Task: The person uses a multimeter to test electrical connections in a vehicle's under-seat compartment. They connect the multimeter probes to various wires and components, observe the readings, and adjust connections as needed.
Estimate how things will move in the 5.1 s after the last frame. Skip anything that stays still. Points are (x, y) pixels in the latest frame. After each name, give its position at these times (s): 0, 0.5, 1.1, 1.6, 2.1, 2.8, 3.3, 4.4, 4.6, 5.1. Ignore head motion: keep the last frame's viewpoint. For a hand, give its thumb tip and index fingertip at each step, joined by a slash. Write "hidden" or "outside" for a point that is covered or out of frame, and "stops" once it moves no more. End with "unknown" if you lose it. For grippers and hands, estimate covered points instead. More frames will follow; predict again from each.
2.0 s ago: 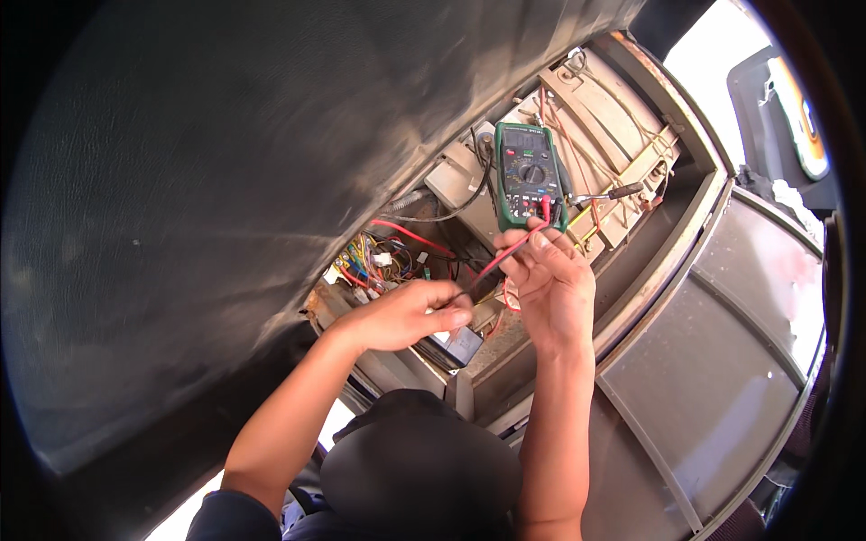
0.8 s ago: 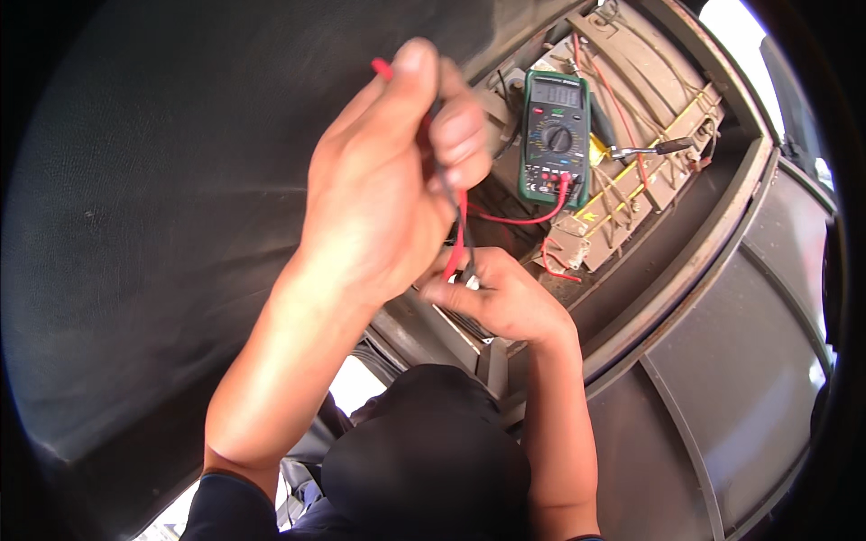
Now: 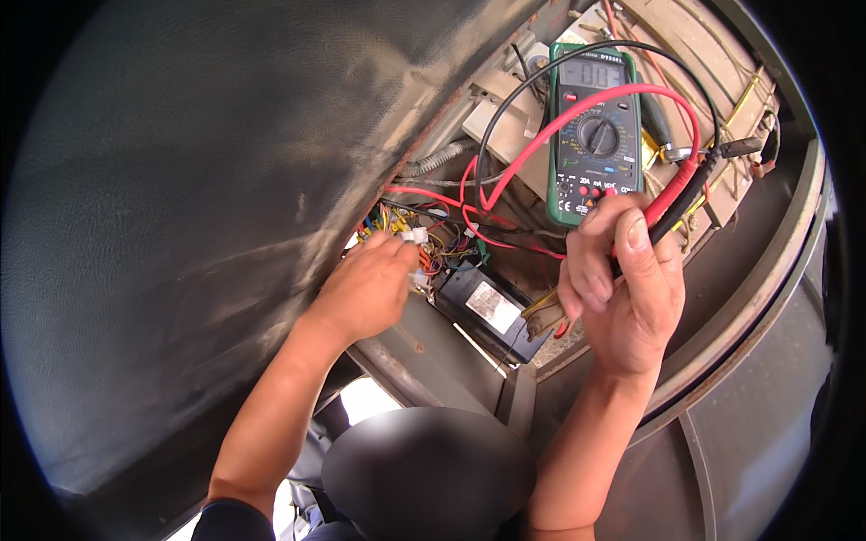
red multimeter probe with lead: (668, 195) (667, 210) (640, 210) (584, 211) (481, 240) (476, 236) (479, 239) (479, 231) (475, 227) (485, 240)
black multimeter probe with lead: (679, 206) (678, 225) (656, 216) (626, 213) (497, 242) (502, 229) (493, 231) (485, 235) (482, 241) (506, 233)
small white wire connector: (472, 229) (472, 229) (472, 229) (477, 229) (439, 258) (440, 257) (443, 261) (451, 251) (449, 252) (456, 259)
left hand: (400, 282)/(412, 265) (413, 263)/(397, 253) (395, 275)/(407, 257) (475, 250)/(462, 230) (436, 270)/(444, 261) (438, 255)/(443, 247) (436, 265)/(442, 254) (455, 245)/(465, 244) (452, 245)/(462, 244) (456, 269)/(462, 261)
right hand: (640, 217)/(583, 221) (691, 214)/(632, 175) (665, 210)/(596, 179) (588, 212)/(561, 189) (475, 243)/(471, 239) (480, 231)/(472, 230) (473, 237)/(469, 237) (468, 242)/(467, 231) (470, 245)/(468, 234) (485, 234)/(482, 232)

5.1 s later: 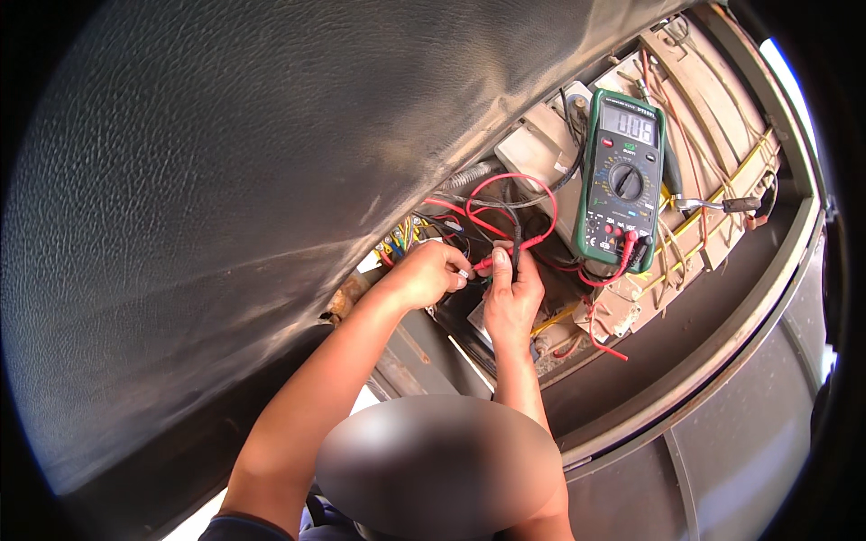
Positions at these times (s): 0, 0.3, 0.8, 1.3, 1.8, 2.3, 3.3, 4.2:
red multimeter probe with lead: (495, 258) (494, 260) (489, 259) (499, 245) (480, 232) (481, 232) (475, 242) (526, 259)
black multimeter probe with lead: (516, 254) (514, 256) (505, 253) (496, 258) (513, 256) (508, 263) (494, 267) (520, 253)
left hand: (461, 283)/(466, 276) (459, 285)/(457, 285) (461, 281)/(467, 272) (472, 271)/(473, 266) (467, 260)/(468, 262) (464, 263)/(467, 263) (461, 266)/(463, 267) (453, 271)/(452, 266)
right hand: (496, 253)/(493, 251) (495, 254)/(490, 252) (489, 255)/(487, 253) (483, 255)/(483, 250) (501, 251)/(482, 263) (493, 254)/(483, 260) (480, 259)/(477, 265) (512, 252)/(502, 250)

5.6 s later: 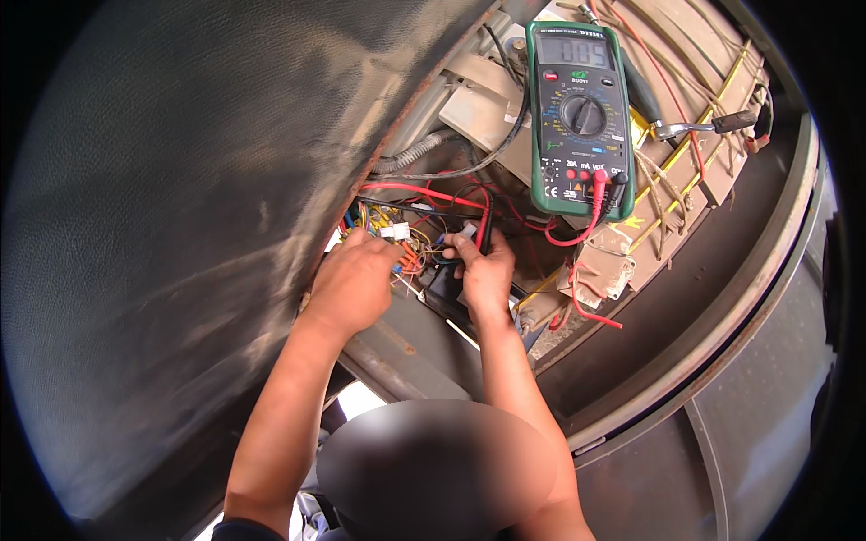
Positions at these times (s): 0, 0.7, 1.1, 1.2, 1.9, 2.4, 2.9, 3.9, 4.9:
red multimeter probe with lead: (482, 233) (465, 231) (456, 227) (456, 226) (434, 245) (434, 248) (438, 250) (440, 256) (460, 252)
black multimeter probe with lead: (489, 237) (473, 234) (464, 233) (464, 232) (440, 250) (440, 255) (444, 254) (446, 260) (466, 253)
small white wire connector: (468, 230) (446, 233) (435, 239) (435, 239) hidden hidden hidden hidden hidden
white connector with yellow wires: hidden hidden (398, 271) (396, 270) (408, 261) (413, 265) (413, 266) (416, 267) (428, 266)
left hand: (379, 270)/(394, 256) (373, 276)/(393, 263) (384, 268)/(395, 260) (389, 267)/(394, 255) (387, 263)/(393, 252) (392, 267)/(403, 254) (399, 274)/(410, 259) (400, 271)/(403, 264) (411, 271)/(407, 267)
right hand: (459, 235)/(462, 228) (446, 239)/(443, 233) (440, 242)/(436, 238) (439, 242)/(435, 237) (418, 259)/(414, 257) (419, 270)/(415, 265) (422, 270)/(419, 260) (423, 278)/(424, 268) (433, 261)/(433, 267)

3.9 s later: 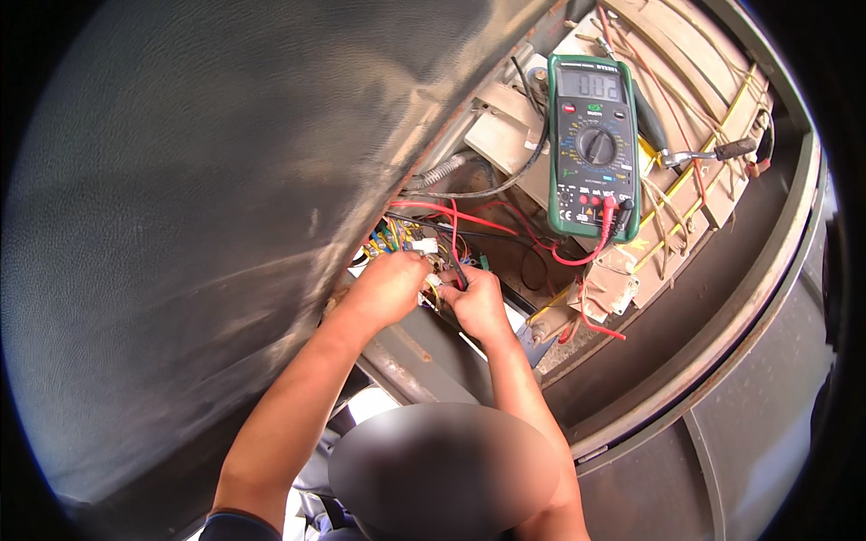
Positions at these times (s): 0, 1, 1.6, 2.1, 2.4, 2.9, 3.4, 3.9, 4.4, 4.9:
red multimeter probe with lead: (456, 270) (476, 268) (501, 256) (516, 232) (480, 243) (489, 232) (489, 231) (476, 237) (461, 244) (444, 253)
black multimeter probe with lead: (461, 275) (481, 269) (506, 258) (516, 248) (488, 246) (497, 237) (495, 235) (482, 241) (467, 249) (449, 258)
white connector with yellow wires: (433, 280) (444, 279) (469, 264) (462, 262) (461, 251) (472, 245) (474, 244) hidden hidden hidden
left hand: (417, 284)/(421, 276) (428, 284)/(425, 280) (458, 305)/(452, 281) (420, 269)/(414, 238) (426, 254)/(423, 234) (431, 263)/(439, 262) (440, 275)/(421, 280) (599, 156)/(580, 137) (594, 161)/(581, 139) (438, 302)/(421, 271)
right hand: (439, 291)/(440, 281) (449, 275)/(449, 281) (483, 258)/(482, 258) (495, 234)/(489, 246) (450, 262)/(462, 244) (471, 245)/(473, 238) (474, 244)/(480, 237) (453, 249)/(466, 233) (452, 248)/(461, 230) (437, 266)/(420, 253)

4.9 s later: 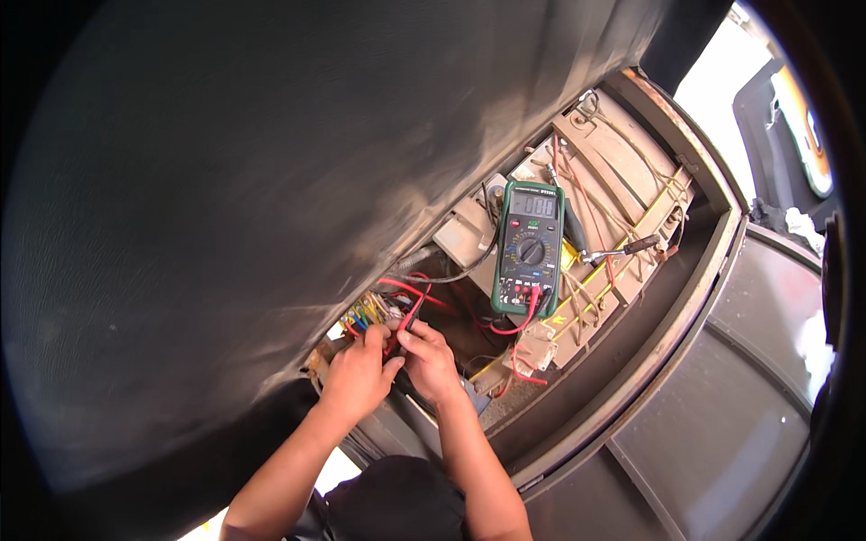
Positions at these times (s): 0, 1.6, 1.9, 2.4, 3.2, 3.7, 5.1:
red multimeter probe with lead: (406, 323) (348, 334) (347, 335) (350, 332) (349, 333) (347, 333) (352, 328)
black multimeter probe with lead: (410, 327) (414, 322) (408, 320) (384, 336) (399, 322) stops
left hand: (399, 362)/(386, 336) (357, 368)/(351, 360) (357, 367)/(349, 350) (358, 360)/(350, 351) (360, 362)/(352, 355) (357, 361)/(347, 349) (360, 355)/(353, 342)
right hand: (401, 333)/(386, 322) (405, 320)/(404, 312) (402, 317)/(397, 313) (377, 330)/(378, 321) (391, 320)/(392, 310) stops

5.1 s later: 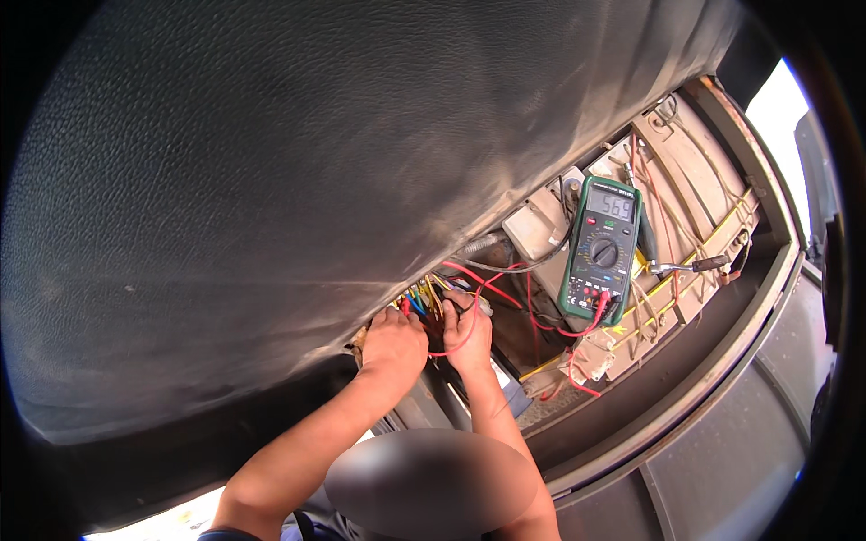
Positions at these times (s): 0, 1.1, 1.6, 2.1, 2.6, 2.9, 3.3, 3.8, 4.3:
red multimeter probe with lead: (406, 307) (409, 306) (413, 303) (417, 302) (414, 302) (416, 302) (419, 300) stops
left hand: (411, 337)/(404, 321) (413, 336)/(407, 319) (418, 331)/(411, 316) (419, 330)/(412, 312) (419, 329)/(411, 313) (419, 328)/(412, 316) (421, 326)/(417, 315) stops

